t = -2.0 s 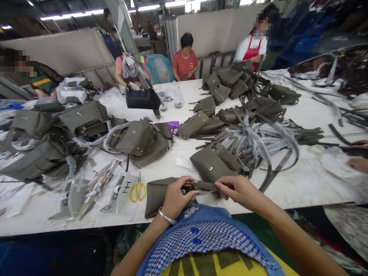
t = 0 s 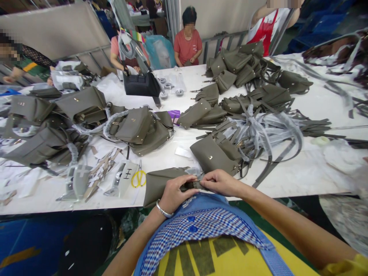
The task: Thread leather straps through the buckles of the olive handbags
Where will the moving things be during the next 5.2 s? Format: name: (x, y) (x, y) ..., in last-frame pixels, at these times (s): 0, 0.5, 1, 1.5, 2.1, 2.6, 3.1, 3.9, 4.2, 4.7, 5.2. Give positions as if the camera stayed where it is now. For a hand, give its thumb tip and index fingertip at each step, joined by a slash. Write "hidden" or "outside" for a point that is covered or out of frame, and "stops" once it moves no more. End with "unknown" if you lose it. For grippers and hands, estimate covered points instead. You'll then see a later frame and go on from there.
olive leather handbag: (164, 186) (164, 185) (159, 183) (168, 179) (164, 181) (167, 182) (173, 181) (172, 174) (168, 176) (170, 181) (159, 178)
plastic-wrapped olive strap: (198, 182) (197, 177) (192, 174) (191, 166) (177, 153) (179, 146) (177, 153) (174, 162) (166, 158) (171, 163) (170, 145)
left hand: (198, 192)/(197, 179) (198, 189)/(196, 174) (190, 181)/(189, 170) (158, 179)/(157, 175) (176, 163)/(177, 156) (168, 161)/(173, 160) (174, 169)/(177, 170) (160, 182)/(162, 181) (154, 187)/(156, 185) (155, 196)/(156, 190) (158, 181)/(158, 176)
right hand: (202, 183)/(212, 192) (199, 181)/(196, 176) (196, 181)/(195, 175) (199, 169)/(198, 165) (181, 159)/(174, 148) (186, 142)/(177, 149) (178, 158)/(175, 162) (164, 197)/(166, 192) (159, 187)/(162, 192) (162, 196)/(164, 196) (162, 178)/(163, 176)

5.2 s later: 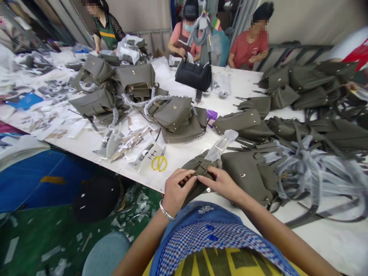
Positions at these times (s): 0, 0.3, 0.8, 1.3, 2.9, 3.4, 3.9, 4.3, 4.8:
olive leather handbag: (197, 176) (196, 179) (195, 181) (194, 181) hidden (76, 81) stops
olive leather handbag: (247, 175) (247, 175) (247, 175) (247, 175) (247, 175) (247, 175) (241, 182) (242, 181) (216, 165)
plastic-wrapped olive strap: (220, 147) (226, 152) (230, 156) (230, 155) hidden hidden hidden hidden hidden
left hand: (195, 178)/(196, 173) (203, 180)/(204, 177) (205, 184)/(208, 181) (206, 182)/(201, 176) unknown
right hand: (201, 177)/(198, 175) (206, 183)/(204, 182) (212, 184)/(209, 186) (212, 182)/(214, 188) unknown

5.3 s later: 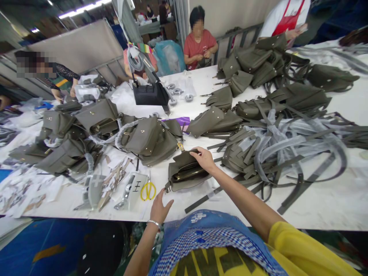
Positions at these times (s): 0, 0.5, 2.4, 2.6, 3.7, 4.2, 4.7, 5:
olive leather handbag: (189, 170) (190, 170) hidden (194, 189) (191, 182) stops
plastic-wrapped olive strap: hidden hidden (277, 145) (253, 144) (198, 184) (180, 186) (146, 174) (133, 179)
left hand: (172, 200)/(164, 188) (171, 190)/(168, 194) unknown
right hand: (192, 153)/(191, 152) (192, 154)/(191, 154) (270, 141)/(270, 143) (243, 149)/(241, 147) (239, 155)/(222, 161) (223, 159)/(218, 158) (167, 222)/(161, 207) (186, 205)/(188, 210)

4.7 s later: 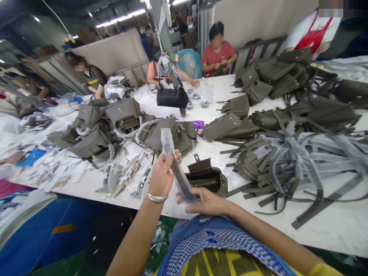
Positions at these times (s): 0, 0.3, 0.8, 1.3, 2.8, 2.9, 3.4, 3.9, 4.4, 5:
olive leather handbag: (204, 179) (204, 179) (201, 180) (201, 179) (206, 177) (207, 174) (206, 177) (209, 180) (214, 175) (209, 181)
plastic-wrapped olive strap: (174, 163) (159, 167) (170, 169) (186, 178) (204, 198) (212, 202) (209, 181) (216, 181) (226, 179) (217, 177)
left hand: (171, 157)/(172, 153) (146, 157)/(144, 155) (190, 181)/(194, 176) (193, 181)/(195, 180) (206, 189)/(208, 185) (211, 187)/(213, 184) (204, 170)/(209, 173) (204, 176)/(207, 170) (222, 182)/(224, 181) (219, 175)/(214, 181)
right hand: (191, 205)/(183, 194) (204, 196)/(205, 202) (212, 195)/(211, 200) (241, 200)/(240, 201) (242, 192)/(238, 189) (237, 185)/(233, 183) (236, 181)/(234, 180) (238, 176)/(235, 179) (233, 180)/(226, 179) (223, 179)/(221, 172)

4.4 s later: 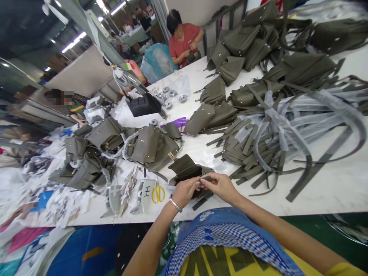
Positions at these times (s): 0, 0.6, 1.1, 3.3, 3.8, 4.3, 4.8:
olive leather handbag: (189, 178) (191, 182) (193, 187) (189, 182) (196, 181) stops
plastic-wrapped olive strap: (201, 179) (197, 176) (201, 178) (205, 187) (211, 182) (204, 183) (203, 184)
left hand: (197, 183)/(202, 180) (198, 175)/(196, 181) (202, 179)/(201, 183) (211, 186)/(210, 176) (208, 187)/(206, 181) (208, 187)/(202, 177) (207, 186)/(205, 183)
right hand: (204, 180)/(201, 178) (204, 177)/(201, 170) (205, 180)/(202, 175) (210, 183)/(209, 187) (228, 178)/(226, 178) (213, 183)/(211, 178) (211, 185)/(209, 184)

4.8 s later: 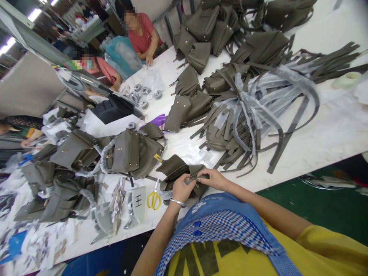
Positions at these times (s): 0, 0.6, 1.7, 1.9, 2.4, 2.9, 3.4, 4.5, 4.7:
olive leather handbag: (181, 178) (181, 178) (186, 177) (187, 177) (190, 175) (189, 175) (194, 177) stops
plastic-wrapped olive strap: (191, 179) (192, 179) (167, 194) (163, 195) (164, 195) (160, 196) (158, 195) (119, 223) (92, 238)
left hand: (195, 181)/(193, 178) (195, 181)/(193, 177) (192, 182)/(189, 179) (191, 183)/(189, 178) (190, 184)/(190, 179) (186, 184)/(185, 176) (154, 199)/(167, 196) (54, 224)/(70, 205) (51, 239)/(72, 214)
right hand: (199, 180)/(197, 178) (200, 180)/(200, 178) (196, 180)/(196, 179) (194, 181)/(196, 180) (193, 183)/(196, 182) (192, 180)/(191, 175) (167, 193)/(170, 193) (133, 216)/(144, 213) (100, 218)/(107, 196)

